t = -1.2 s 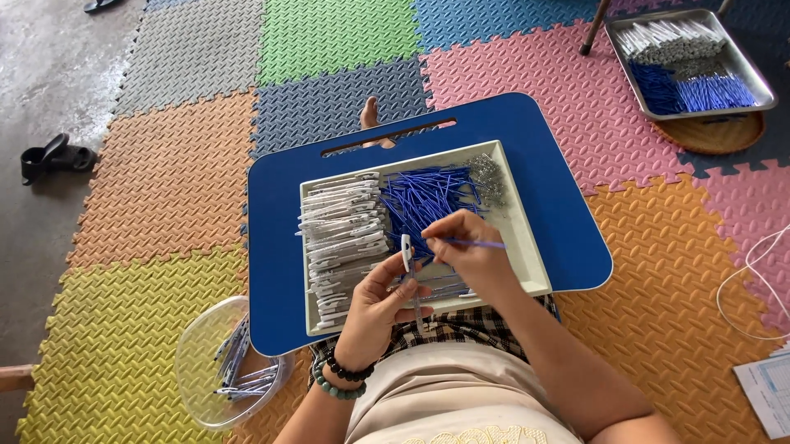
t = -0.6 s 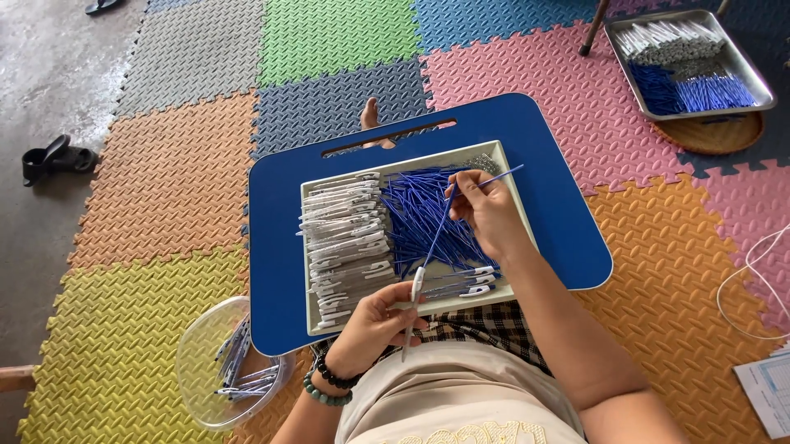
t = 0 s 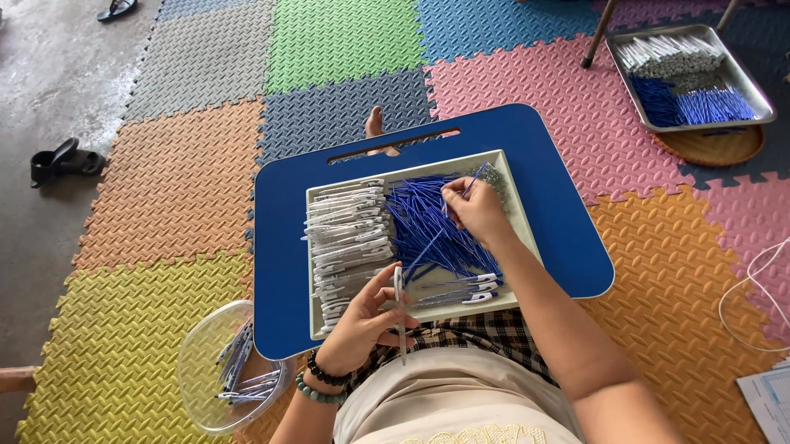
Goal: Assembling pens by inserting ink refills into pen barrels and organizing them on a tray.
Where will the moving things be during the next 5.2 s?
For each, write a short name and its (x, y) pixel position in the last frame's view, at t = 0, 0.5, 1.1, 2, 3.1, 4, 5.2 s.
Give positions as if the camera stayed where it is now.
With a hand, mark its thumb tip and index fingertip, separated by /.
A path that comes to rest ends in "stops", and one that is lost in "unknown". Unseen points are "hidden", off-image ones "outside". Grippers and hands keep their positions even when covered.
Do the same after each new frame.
pen barrel with white clip: (400, 308) (394, 295) (386, 288) hidden hidden hidden hidden
blue ink refill: (469, 187) (451, 206) (427, 266) hidden (476, 277) (506, 217) (464, 268)
pen barrel with white clip: hidden hidden hidden hidden (458, 281) (413, 279) (419, 288)
left hand: (401, 308)/(398, 264) (393, 296)/(392, 260) (388, 271)/(400, 270) (360, 249)/(348, 210) (454, 292)/(458, 287) (416, 282)/(417, 261) (418, 292)/(419, 263)
right hand: (444, 193)/(443, 193) (440, 215)/(440, 210) (420, 258)/(404, 263) (467, 221)/(466, 221) (477, 287)/(489, 277) (511, 210)/(478, 226) (427, 279)/(438, 272)

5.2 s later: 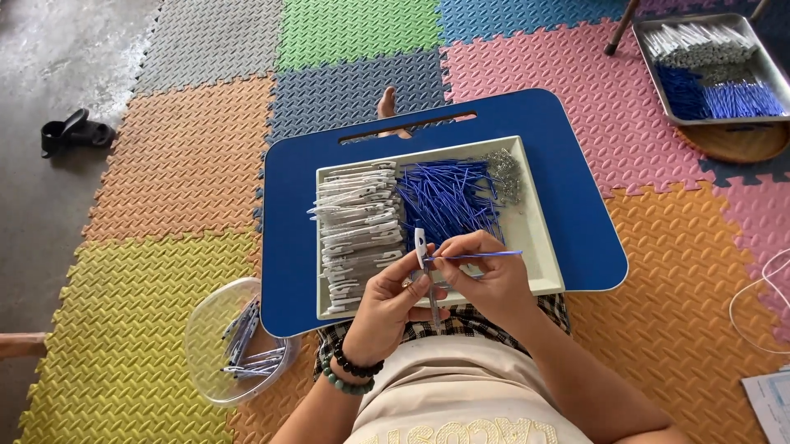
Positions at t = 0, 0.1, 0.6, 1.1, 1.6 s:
blue ink refill: (474, 255) (474, 262) (480, 277) (489, 259) (450, 239)
right hand: (436, 265)/(448, 258) (433, 266)/(446, 261) (437, 280)/(457, 271) (449, 247)/(453, 244) (427, 227)/(426, 242)

